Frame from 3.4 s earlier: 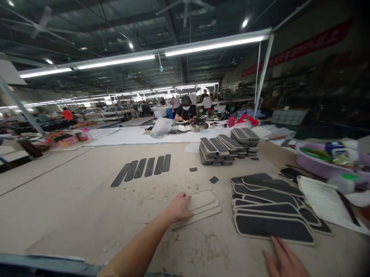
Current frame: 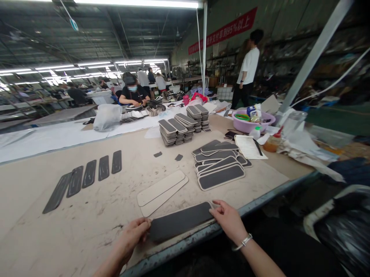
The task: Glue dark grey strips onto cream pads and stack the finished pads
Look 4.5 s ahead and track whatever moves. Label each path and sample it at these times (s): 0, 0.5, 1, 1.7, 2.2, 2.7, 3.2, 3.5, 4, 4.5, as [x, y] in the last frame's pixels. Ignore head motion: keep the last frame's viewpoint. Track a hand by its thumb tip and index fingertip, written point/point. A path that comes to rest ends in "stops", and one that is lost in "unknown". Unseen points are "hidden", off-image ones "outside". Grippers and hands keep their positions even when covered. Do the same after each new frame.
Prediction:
left hand: [153, 222]/[152, 228] [155, 224]/[154, 225] [154, 226]/[151, 220] [154, 225]/[151, 220] [153, 227]/[152, 220] [154, 225]/[155, 222] [153, 224]/[154, 221] [153, 224]/[156, 218] [197, 233]/[195, 206] [162, 233]/[167, 212]
right hand: [213, 209]/[212, 203] [211, 210]/[213, 204] [211, 211]/[213, 204] [213, 210]/[213, 203] [212, 211]/[213, 203] [213, 211]/[211, 201] [180, 240]/[181, 210] [203, 225]/[203, 202] [203, 224]/[203, 204] [203, 220]/[202, 205]

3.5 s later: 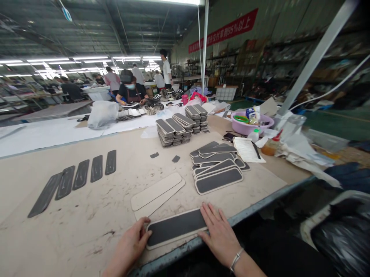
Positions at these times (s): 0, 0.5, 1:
left hand: [147, 230]/[150, 224] [193, 241]/[191, 212] [156, 239]/[162, 217]
right hand: [199, 233]/[200, 208] [199, 230]/[200, 209] [199, 225]/[199, 209]

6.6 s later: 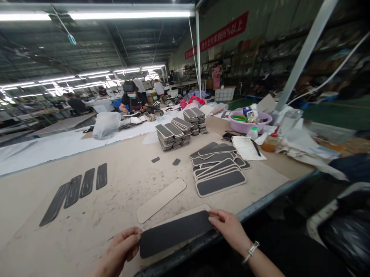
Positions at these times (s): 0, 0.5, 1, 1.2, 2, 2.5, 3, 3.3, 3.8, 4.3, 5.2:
dark grey strip: [175, 233] [182, 225] [183, 225] [184, 225] [182, 226] [182, 226] [183, 226] [182, 226] [180, 223] [180, 222] [184, 220]
cream pad: [175, 226] [175, 226] [175, 225] [174, 225] [174, 223] [174, 223] [172, 227] [171, 229] [174, 223] [178, 219] [173, 223]
left hand: [143, 234]/[144, 240] [155, 226]/[151, 233] [154, 234]/[152, 232] [153, 234]/[151, 226] [152, 234]/[151, 222] [152, 233]/[151, 222] [152, 233]/[152, 222] [152, 233]/[152, 222] [152, 232]/[152, 222] [152, 230]/[152, 221] [182, 251]/[178, 220]
right hand: [211, 218]/[208, 215] [210, 212]/[213, 215] [209, 213]/[213, 216] [209, 214]/[213, 216] [210, 212]/[213, 216] [210, 212]/[212, 216] [210, 213]/[212, 216] [210, 213]/[211, 215] [205, 217]/[210, 205] [176, 245]/[174, 217] [203, 226]/[200, 205]

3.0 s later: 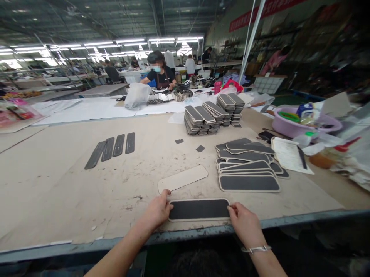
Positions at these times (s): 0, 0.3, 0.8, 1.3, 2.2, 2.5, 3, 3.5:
dark grey strip: [199, 209] [198, 209] [197, 207] [195, 206] [202, 205] [199, 204] [199, 206] [228, 208]
cream pad: [199, 210] [198, 211] [200, 208] [200, 206] [202, 206] [200, 205] [202, 208] [235, 212]
left hand: [169, 205]/[170, 196] [169, 205]/[170, 196] [169, 204]/[170, 196] [169, 203]/[170, 195] [198, 231]/[197, 203] [178, 220]/[181, 199] [176, 211]/[179, 195] [209, 205]/[205, 212]
right hand: [230, 208]/[230, 211] [231, 208]/[230, 210] [226, 211]/[232, 201] [193, 225]/[194, 199] [219, 217]/[219, 197] [222, 209]/[222, 195] [229, 201]/[233, 183] [267, 200]/[259, 200]

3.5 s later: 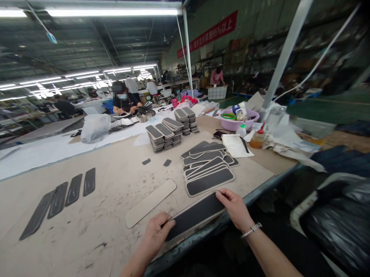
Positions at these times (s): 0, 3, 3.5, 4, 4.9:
dark grey strip: [195, 214] [208, 184] stops
dark grey strip: [89, 182] [116, 187] [153, 240] [156, 232] [162, 226]
cream pad: [195, 215] [208, 185] stops
cream pad: [151, 203] [151, 203] [151, 203] [151, 203] [158, 227]
left hand: [173, 219]/[172, 229] [102, 189]/[105, 190] unknown
right hand: [217, 193]/[215, 195] [202, 202]/[202, 189] [184, 213]/[180, 221] [185, 207]/[184, 203] [182, 207]/[186, 208]

